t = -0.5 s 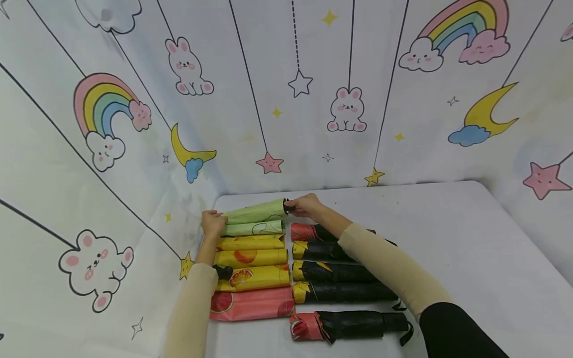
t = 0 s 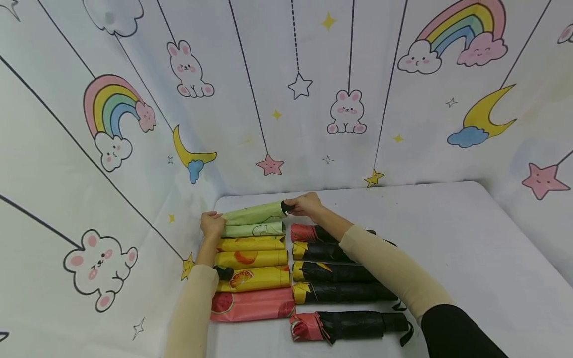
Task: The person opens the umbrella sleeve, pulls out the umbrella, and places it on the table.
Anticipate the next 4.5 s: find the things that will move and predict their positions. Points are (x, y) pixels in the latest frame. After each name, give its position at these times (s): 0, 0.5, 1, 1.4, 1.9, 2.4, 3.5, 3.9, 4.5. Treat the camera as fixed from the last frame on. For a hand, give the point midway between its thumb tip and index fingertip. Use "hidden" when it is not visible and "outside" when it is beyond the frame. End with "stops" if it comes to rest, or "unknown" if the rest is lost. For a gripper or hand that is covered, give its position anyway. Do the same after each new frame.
black folded umbrella with yellow tip: (260, 211) (266, 209) (273, 207) (281, 206) (288, 204) (298, 205) (320, 207) (327, 210) (329, 217)
right hand: (288, 202) (294, 199) (302, 197) (310, 195) (318, 194) (329, 195) (355, 198) (365, 202) (367, 211)

